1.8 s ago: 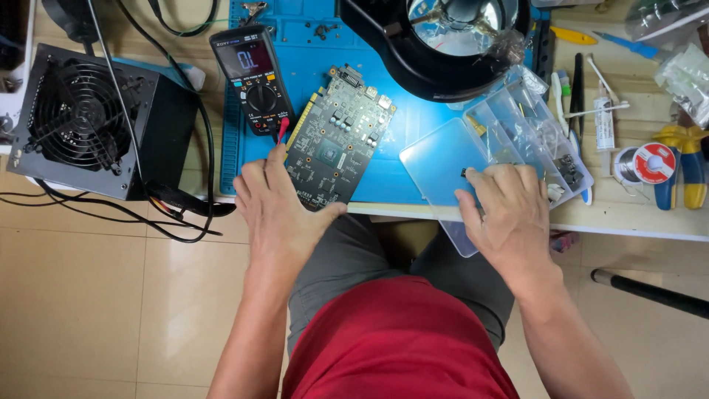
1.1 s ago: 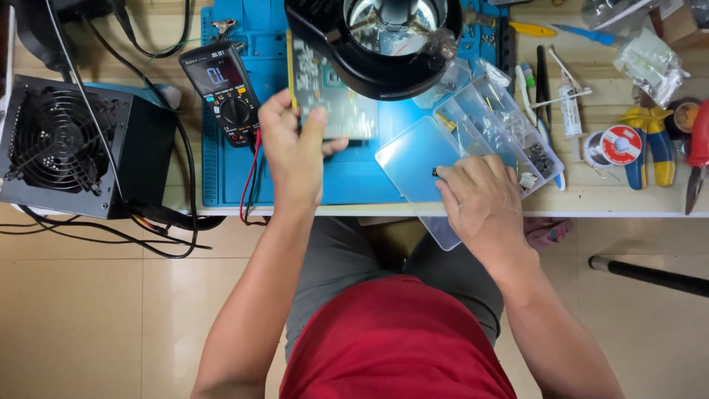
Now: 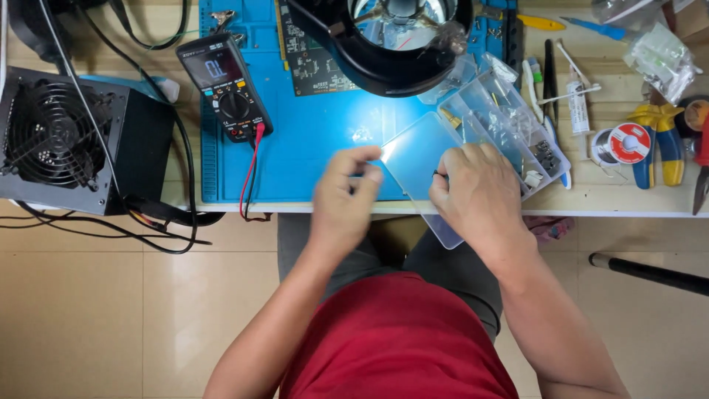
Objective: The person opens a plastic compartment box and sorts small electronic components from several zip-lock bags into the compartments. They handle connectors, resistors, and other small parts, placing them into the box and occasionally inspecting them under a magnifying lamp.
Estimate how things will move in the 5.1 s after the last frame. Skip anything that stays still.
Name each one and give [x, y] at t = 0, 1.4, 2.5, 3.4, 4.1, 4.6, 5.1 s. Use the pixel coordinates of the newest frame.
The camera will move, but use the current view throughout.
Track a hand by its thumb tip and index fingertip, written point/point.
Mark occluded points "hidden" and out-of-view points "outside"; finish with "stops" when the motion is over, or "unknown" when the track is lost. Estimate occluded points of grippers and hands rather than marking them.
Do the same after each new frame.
small black component strip: [435, 173] [411, 146] [376, 131] [375, 132] [374, 132] [375, 117] [373, 117]
left hand: [376, 172]/[374, 144] [403, 143]/[405, 151] [367, 132]/[371, 144] [367, 137]/[370, 137] [367, 137]/[364, 126] [366, 125]/[364, 113] [366, 122]/[362, 114]
right hand: [442, 177]/[450, 178] [435, 164]/[438, 161] [384, 131]/[384, 141] [387, 134]/[386, 145] [384, 131]/[384, 146] [384, 118]/[387, 148] [382, 118]/[382, 146]

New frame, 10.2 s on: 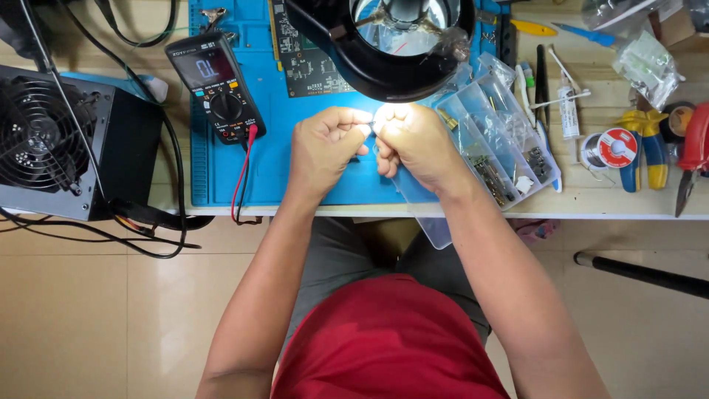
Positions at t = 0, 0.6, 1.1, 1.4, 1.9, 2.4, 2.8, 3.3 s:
left hand: [361, 131]/[367, 117] [350, 138]/[362, 123] [356, 136]/[366, 125] [357, 136]/[367, 125] [355, 136]/[363, 131] [351, 137]/[365, 125] [353, 134]/[366, 123] [357, 130]/[361, 137]
right hand: [376, 126]/[380, 150] [466, 161]/[462, 158] unknown

